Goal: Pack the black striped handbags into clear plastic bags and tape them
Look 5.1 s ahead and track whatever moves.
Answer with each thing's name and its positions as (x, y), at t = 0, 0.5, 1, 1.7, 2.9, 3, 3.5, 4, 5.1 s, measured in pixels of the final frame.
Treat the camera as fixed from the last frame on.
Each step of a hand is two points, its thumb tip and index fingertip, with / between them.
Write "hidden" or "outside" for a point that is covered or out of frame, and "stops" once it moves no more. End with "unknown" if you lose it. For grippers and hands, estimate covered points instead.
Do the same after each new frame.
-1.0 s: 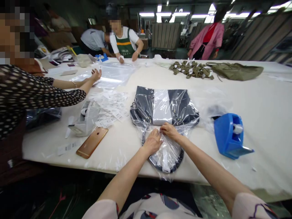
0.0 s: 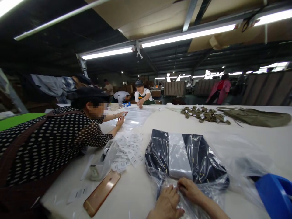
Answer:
clear plastic bag with black striped handbag inside: (183, 173) (185, 177) (186, 180) (187, 181) (184, 177) (184, 178) (186, 180) (179, 171) (178, 171)
left hand: (184, 217)/(180, 200) (184, 214)/(181, 201) (185, 216)/(182, 197) (186, 217)/(183, 202) (186, 217)/(184, 194) (186, 217)/(184, 195) (185, 216)/(183, 199) (180, 207)/(182, 196) (182, 208)/(182, 196)
right hand: (181, 188)/(178, 189) (179, 187)/(177, 189) (179, 187)/(176, 186) (178, 186)/(176, 185) (181, 190)/(176, 189) (181, 190)/(175, 189) (200, 191)/(195, 183) unknown

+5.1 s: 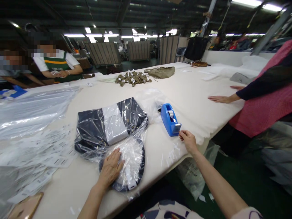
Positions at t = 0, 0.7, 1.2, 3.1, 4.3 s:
right hand: (181, 132)/(181, 134) (120, 148)/(123, 149) (119, 146)/(121, 146) (178, 117)/(179, 121) (159, 144)/(160, 143)

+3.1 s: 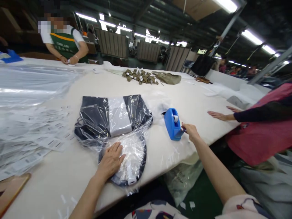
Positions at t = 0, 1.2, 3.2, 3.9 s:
right hand: (182, 123)/(182, 127) (163, 144)/(163, 144) (179, 126)/(181, 127) (182, 136)/(182, 138)

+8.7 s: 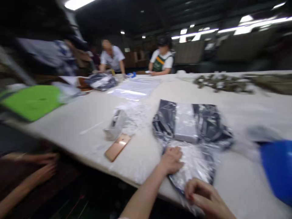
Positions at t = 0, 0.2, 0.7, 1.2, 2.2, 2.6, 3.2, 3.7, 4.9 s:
clear plastic bag with black striped handbag inside: (189, 142) (183, 136) (183, 138) (188, 137) (191, 140) (190, 140) (187, 136) stops
left hand: (186, 166)/(184, 157) (183, 159)/(184, 152) (183, 160)/(184, 153) (184, 162)/(184, 154) (193, 199)/(191, 186) (192, 198)/(191, 185) (189, 198)/(193, 191) (188, 197)/(182, 186) (190, 199)/(195, 190)

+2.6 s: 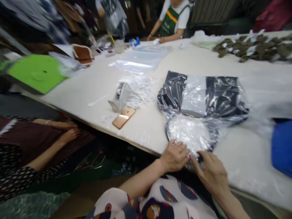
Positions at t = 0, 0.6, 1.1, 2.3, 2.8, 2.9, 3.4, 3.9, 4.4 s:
clear plastic bag with black striped handbag inside: (197, 114) (194, 111) (196, 109) (196, 110) (195, 109) (195, 110) (196, 110) (191, 112) (192, 110)
left hand: (190, 161)/(190, 152) (187, 160)/(191, 156) (186, 160)/(181, 152) (188, 161)/(193, 156) (187, 160)/(191, 154) (187, 159)/(190, 156) (185, 160)/(194, 150) (180, 158)/(194, 156) (181, 157)/(195, 155)
right hand: (194, 158)/(196, 154) (197, 156)/(195, 158) (199, 161)/(196, 160) (199, 160)/(196, 161) (193, 159)/(191, 162) (193, 159)/(191, 163) (194, 160)/(189, 160) outside outside

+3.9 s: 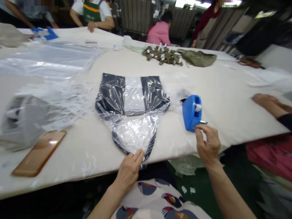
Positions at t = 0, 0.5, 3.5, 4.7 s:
right hand: (196, 131)/(195, 128) (203, 115)/(203, 117) unknown

